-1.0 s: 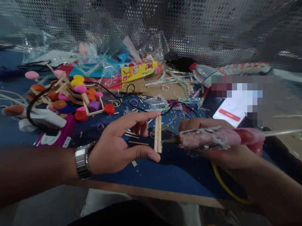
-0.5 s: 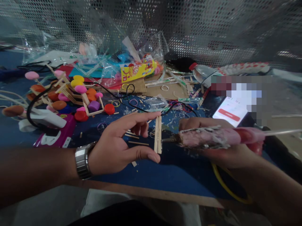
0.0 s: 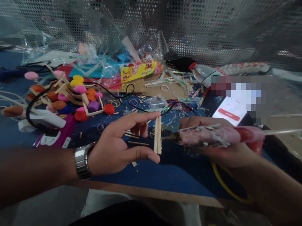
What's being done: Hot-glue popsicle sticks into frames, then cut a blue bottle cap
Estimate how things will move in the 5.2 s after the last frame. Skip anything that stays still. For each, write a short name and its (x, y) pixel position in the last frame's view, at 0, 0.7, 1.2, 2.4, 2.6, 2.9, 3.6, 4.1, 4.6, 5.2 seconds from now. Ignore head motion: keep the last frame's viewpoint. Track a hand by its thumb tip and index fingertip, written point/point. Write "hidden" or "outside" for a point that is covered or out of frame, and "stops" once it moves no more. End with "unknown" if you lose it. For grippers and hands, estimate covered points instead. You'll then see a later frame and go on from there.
pink hot glue gun: (218, 136) (218, 133) (218, 133) (219, 131) (219, 130) (220, 129) (221, 128) (221, 128) (221, 127) (221, 125)
left hand: (164, 164)/(167, 114) (163, 167)/(166, 114) (164, 168)/(167, 114) (165, 170)/(168, 115) (165, 170)/(169, 115) (166, 171)/(169, 114) (166, 174)/(170, 114) stops
right hand: (181, 145)/(187, 145) (180, 142)/(177, 140) (182, 141)/(177, 140) (182, 137)/(179, 136) (181, 136)/(176, 137) (182, 136)/(177, 134) (182, 134)/(177, 132) (183, 136)/(177, 134) (184, 133)/(178, 131) (184, 132)/(178, 129)

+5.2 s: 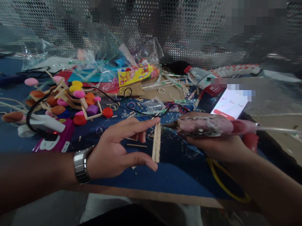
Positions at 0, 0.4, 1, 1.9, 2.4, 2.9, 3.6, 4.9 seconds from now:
pink hot glue gun: (214, 126) (213, 126) (214, 126) (213, 116) (214, 120) (186, 127) (180, 125) (149, 129)
glued popsicle stick bundle: (157, 143) (157, 143) (157, 143) (152, 130) (159, 147) (160, 158) (161, 158) outside
left hand: (162, 176)/(167, 117) (162, 177)/(167, 118) (162, 177)/(168, 118) (156, 148)/(154, 111) (162, 163)/(162, 138) (166, 174)/(157, 157) (167, 173)/(156, 157) outside
right hand: (181, 134)/(173, 131) (179, 134)/(170, 130) (180, 134)/(174, 127) (175, 120)/(173, 108) (172, 132)/(170, 124) (162, 151)/(160, 147) (160, 149)/(146, 131) (143, 148)/(144, 142)

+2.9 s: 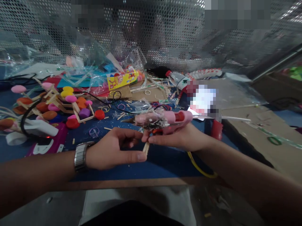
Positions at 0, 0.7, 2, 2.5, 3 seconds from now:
pink hot glue gun: (163, 121) (159, 120) (138, 127) (157, 111) (158, 112)
glued popsicle stick bundle: (146, 148) (147, 149) (158, 218) (152, 167) (144, 140)
thin wooden stick: (126, 142) (126, 142) (126, 142) (136, 121) hidden
left hand: (150, 159)/(145, 148) (151, 158)/(144, 149) outside/(179, 194) (157, 195)/(159, 150) (147, 158)/(149, 128)
right hand: (147, 142)/(146, 139) (146, 141)/(133, 128) (134, 145)/(134, 138) (140, 124)/(142, 124) (143, 129)/(145, 126)

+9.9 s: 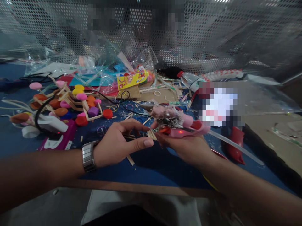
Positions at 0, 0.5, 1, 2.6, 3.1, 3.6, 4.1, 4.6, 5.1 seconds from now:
pink hot glue gun: (179, 122) (177, 124) (176, 124) (176, 123) (180, 114) (175, 113) (175, 113) (174, 113) (177, 116)
glued popsicle stick bundle: (152, 135) (151, 136) (152, 138) (152, 145) (154, 159) (149, 153) (150, 154) (149, 156) (149, 156)
thin wooden stick: hidden hidden hidden hidden (115, 129) (115, 129) (115, 129) (124, 134) (131, 138)
left hand: (156, 142)/(150, 133) (156, 142)/(148, 136) (157, 147)/(149, 133) (159, 156)/(152, 135) (162, 181)/(158, 151) (154, 170)/(151, 143) (154, 174)/(153, 144) (143, 152)/(148, 139) (129, 135)/(127, 137)
right hand: (151, 131)/(150, 129) (151, 136)/(147, 123) (149, 136)/(148, 123) (151, 134)/(153, 131) (157, 121)/(160, 127) (155, 119)/(157, 121) (154, 122)/(158, 121) (155, 122)/(160, 121) (155, 122)/(162, 121)

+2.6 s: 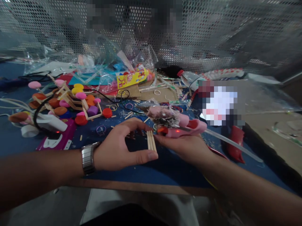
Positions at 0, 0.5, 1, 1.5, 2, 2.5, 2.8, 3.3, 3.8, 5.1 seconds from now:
pink hot glue gun: (176, 122) (180, 113) (175, 112) (175, 112) (174, 112) (177, 115) (177, 114) (177, 114) (178, 116) (178, 130)
glued popsicle stick bundle: (152, 144) (154, 158) (149, 152) (150, 153) (149, 155) stops
thin wooden stick: hidden (115, 128) (115, 128) (115, 128) (123, 133) (131, 137) (135, 139) (148, 140) (143, 141) (153, 140)
left hand: (159, 155)/(152, 134) (161, 180)/(157, 150) (154, 169)/(151, 143) (153, 173)/(152, 144) (143, 151)/(148, 138) (129, 134)/(127, 136) (129, 134)/(128, 136) (145, 135)/(149, 132) (149, 156)/(151, 131) (156, 151)/(146, 132)
right hand: (151, 134)/(153, 130) (157, 120)/(160, 126) (155, 118)/(157, 120) (154, 121)/(158, 120) (155, 121)/(159, 121) (154, 121)/(162, 120) (154, 121)/(161, 120) (153, 125)/(155, 125) (155, 123)/(152, 125) (153, 138)/(150, 142)

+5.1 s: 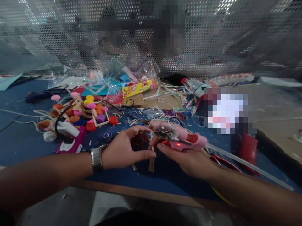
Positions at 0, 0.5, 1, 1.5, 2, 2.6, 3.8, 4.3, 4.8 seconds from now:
pink hot glue gun: (178, 137) (185, 130) (182, 137) (182, 139) (182, 139) (183, 138) (183, 139) (183, 140) hidden
thin wooden stick: (153, 146) (143, 127) (141, 127) (140, 126) stops
left hand: (158, 157)/(149, 138) (150, 143)/(143, 119) (149, 146)/(142, 117) (149, 145)/(142, 117) (149, 146)/(142, 117) stops
right hand: (155, 144)/(152, 147) (165, 141)/(160, 137) (169, 148)/(166, 154) (169, 156)/(169, 155) (168, 156)/(163, 152) (168, 155)/(165, 152) (162, 158)/(161, 148) (160, 155)/(157, 148) unknown

